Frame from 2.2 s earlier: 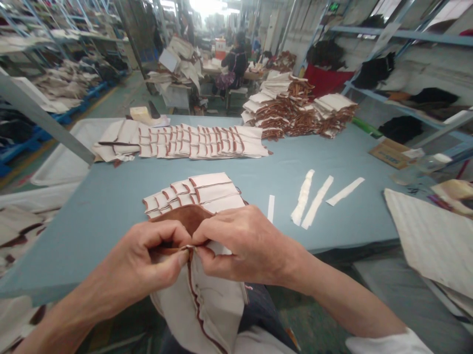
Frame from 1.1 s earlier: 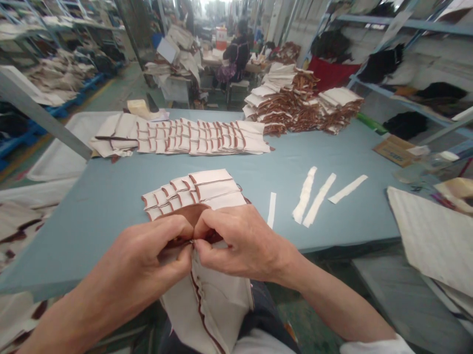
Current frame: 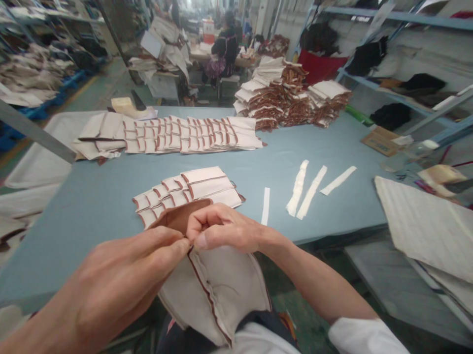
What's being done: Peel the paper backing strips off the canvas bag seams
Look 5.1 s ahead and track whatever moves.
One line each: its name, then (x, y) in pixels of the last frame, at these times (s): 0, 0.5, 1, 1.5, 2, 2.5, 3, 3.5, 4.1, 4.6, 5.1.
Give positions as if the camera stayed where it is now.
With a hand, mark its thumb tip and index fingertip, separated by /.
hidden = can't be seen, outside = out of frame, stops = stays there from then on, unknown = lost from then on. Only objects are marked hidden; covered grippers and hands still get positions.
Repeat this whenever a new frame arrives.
cream canvas bag with brown lining: (211, 278) (213, 271) (207, 273) (195, 270) (208, 258) (209, 244) (215, 260) (219, 249) (221, 251) (220, 249) (224, 253)
left hand: (172, 253)/(197, 262) (177, 244)/(182, 253) (176, 243)/(163, 265) (174, 221)/(160, 252) (175, 225)/(156, 258) (155, 211)/(158, 226) (183, 222)/(195, 231) (189, 212)/(182, 243) (195, 214)/(187, 236) (189, 211)/(183, 232) (193, 210)/(195, 228)
right hand: (192, 251)/(199, 245) (200, 252)/(201, 247) (194, 248)/(202, 242) (175, 262)/(205, 229) (217, 208)/(232, 210) (207, 220)/(223, 220) (193, 230)/(205, 223) (189, 226)/(210, 217) (188, 221)/(211, 213) (193, 215)/(213, 212) (197, 214)/(213, 211)

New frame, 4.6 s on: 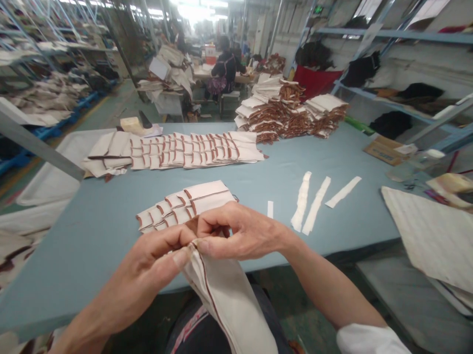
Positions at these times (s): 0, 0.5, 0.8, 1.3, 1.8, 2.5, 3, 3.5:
cream canvas bag with brown lining: (223, 288) (228, 292) (232, 292) (230, 289) (231, 291) (221, 290) (222, 291) (214, 287)
left hand: (192, 245)/(186, 266) (196, 243)/(198, 262) (196, 245)/(200, 262) (195, 240)/(200, 259) (206, 244)/(199, 253) (197, 251)/(200, 266) (199, 250)/(194, 274) (195, 253)/(176, 280)
right hand: (196, 253)/(216, 247) (200, 248)/(216, 244) (206, 246)/(222, 244) (210, 243)/(223, 242) (204, 246)/(214, 247) (207, 240)/(208, 246) (204, 259)/(209, 255) (193, 250)/(200, 251)

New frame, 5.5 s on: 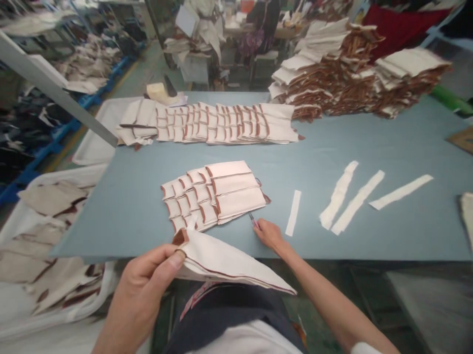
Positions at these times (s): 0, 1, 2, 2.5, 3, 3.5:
cream canvas bag with brown lining: (225, 263) (218, 235) (216, 235) (216, 236) (217, 246) (231, 243)
pink thread snips: (256, 224) (218, 303) (243, 289) (247, 285) (295, 333) (280, 222)
left hand: (182, 250)/(183, 273) (203, 244)/(210, 257) (207, 252)/(215, 252) (204, 243)/(213, 249) (202, 241)/(207, 251) (215, 235)/(213, 245)
right hand: (249, 227)/(252, 221) (187, 276)/(181, 313) (216, 258)/(220, 279) (228, 256)/(227, 279) (273, 284)/(279, 332) (268, 220)/(271, 218)

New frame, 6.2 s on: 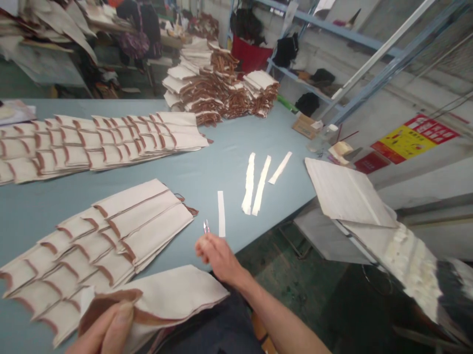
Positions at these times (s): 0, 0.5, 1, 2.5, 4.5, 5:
cream canvas bag with brown lining: hidden hidden (144, 296) outside outside outside
smooth white strip: (221, 213) (215, 215) (204, 219) (101, 308) (120, 292) (124, 353)

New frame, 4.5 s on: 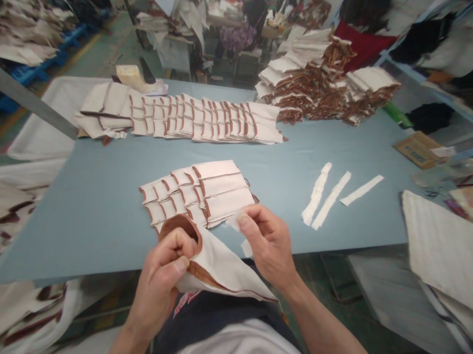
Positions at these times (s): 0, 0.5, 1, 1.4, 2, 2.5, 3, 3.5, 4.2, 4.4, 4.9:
cream canvas bag with brown lining: (211, 264) (197, 277) (194, 281) (189, 251) (191, 252) (186, 245) (179, 234) (184, 230) (207, 273) (214, 282) (209, 300)
smooth white strip: (239, 231) (210, 273) (209, 256) (216, 257) (214, 239) (210, 236) (210, 232) (217, 259) (212, 320) (210, 335) outside
left hand: (193, 254)/(184, 261) (198, 281)/(195, 302) (181, 302)/(183, 314) (184, 242)/(190, 258) (188, 234)/(188, 260) (186, 227)/(184, 253) (196, 235)/(195, 237) (195, 245)/(206, 248) (198, 260)/(209, 271) (183, 265)/(202, 270) (177, 276)/(197, 274)
right hand: (238, 215)/(238, 227) (204, 261)/(210, 274) (205, 244)/(213, 256) (207, 252)/(213, 263) (199, 233)/(208, 242) (195, 226)/(200, 233) (193, 225)/(199, 230) (199, 240)/(208, 241) (203, 259)/(212, 253) (202, 257)/(212, 257) (197, 283)/(208, 282)

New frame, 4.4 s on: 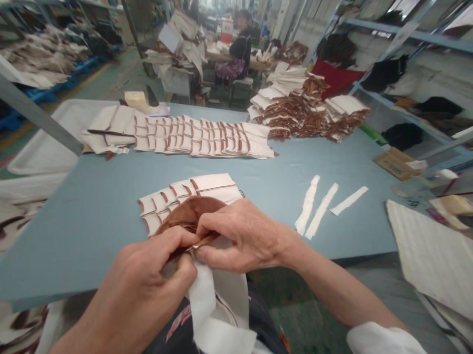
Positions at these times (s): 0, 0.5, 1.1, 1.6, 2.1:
cream canvas bag with brown lining: (211, 270) (206, 286) (209, 296) (209, 304) (229, 317)
smooth white strip: (207, 313) (204, 333) (207, 348) outside outside
left hand: (185, 255)/(200, 260) (179, 267)/(196, 265) (184, 281)/(197, 274) (193, 290)/(193, 304) unknown
right hand: (200, 251)/(209, 251) (197, 270)/(206, 271) (208, 284)/(209, 286) (218, 288)/(218, 299) (227, 291)/(231, 305)

